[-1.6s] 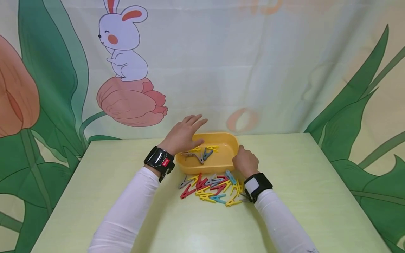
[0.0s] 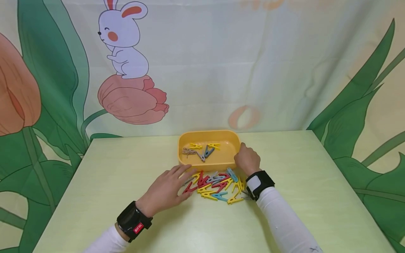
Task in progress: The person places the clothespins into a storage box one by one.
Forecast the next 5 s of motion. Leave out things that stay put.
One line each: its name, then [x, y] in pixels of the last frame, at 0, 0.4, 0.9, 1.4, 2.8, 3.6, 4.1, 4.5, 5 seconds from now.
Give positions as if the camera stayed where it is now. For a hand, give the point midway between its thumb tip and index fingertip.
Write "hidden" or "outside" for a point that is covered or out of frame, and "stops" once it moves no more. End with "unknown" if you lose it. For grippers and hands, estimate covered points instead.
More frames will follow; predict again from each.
gray clothespin: hidden hidden [188, 183] hidden [184, 194] [188, 167] [198, 147] [205, 141] [216, 154]
red clothespin: [189, 188] [189, 188] [188, 193] [188, 196] [188, 199] stops
left hand: [192, 176] [189, 182] [187, 187] [186, 189] [185, 189] [191, 166] [200, 147] [205, 140] [211, 135]

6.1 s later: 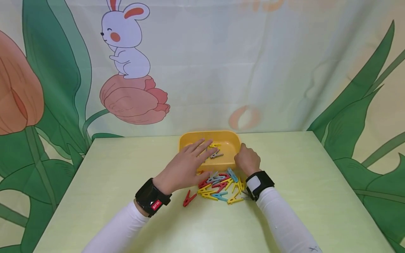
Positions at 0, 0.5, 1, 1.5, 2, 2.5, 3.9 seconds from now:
red clothespin: [189, 199] [189, 199] [188, 201] [186, 204] [186, 200] [186, 176] [198, 138]
left hand: [209, 158] [195, 183] [190, 194] [188, 194] [189, 193] [189, 172] [196, 140]

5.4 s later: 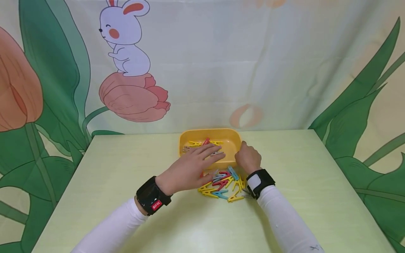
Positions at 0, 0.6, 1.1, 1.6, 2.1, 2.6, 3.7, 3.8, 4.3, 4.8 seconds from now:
yellow clothespin: [206, 188] hidden hidden hidden hidden hidden hidden hidden hidden [220, 145]
yellow clothespin: [209, 193] [209, 193] [209, 193] [212, 205] [209, 210] stops
left hand: [213, 162] [213, 187] [208, 189] [207, 193] [204, 190] [202, 175] [208, 135] [210, 135] [216, 136] [218, 137]

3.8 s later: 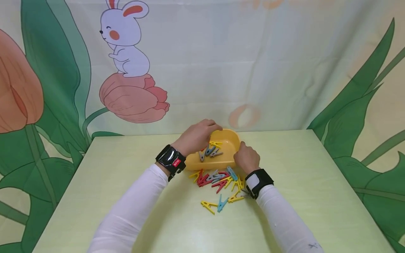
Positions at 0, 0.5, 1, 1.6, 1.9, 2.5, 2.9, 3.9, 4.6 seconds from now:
yellow clothespin: [208, 207] [208, 207] [208, 207] [208, 207] [208, 207] [208, 207] [210, 217] [203, 179] [203, 152]
left hand: [209, 133] [215, 134] [217, 135] [216, 144] [215, 158] [207, 203] [205, 208] [198, 176] [199, 151]

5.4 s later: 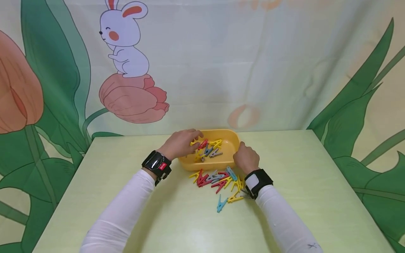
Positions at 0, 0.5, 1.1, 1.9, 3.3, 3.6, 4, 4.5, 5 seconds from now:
yellow clothespin: [195, 150] [192, 159] stops
gray clothespin: hidden hidden [245, 194] [245, 194] [245, 194] [245, 196] [244, 195] [241, 162] [231, 140]
left hand: [197, 140] [184, 127] [177, 141] stops
right hand: [230, 148] [231, 148] [231, 149] [231, 148] [234, 189] [233, 191] [235, 189] [229, 159] [220, 140]

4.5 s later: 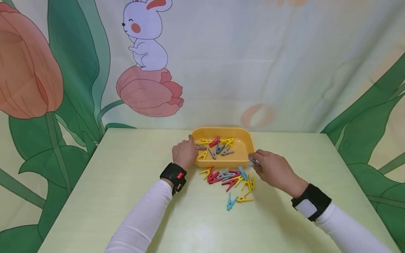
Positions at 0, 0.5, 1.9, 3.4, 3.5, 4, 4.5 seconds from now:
gray clothespin: [255, 162] [244, 140] [238, 153] stops
right hand: [241, 159] [233, 139] [229, 146] [231, 188] [231, 189] [232, 191] [234, 192]

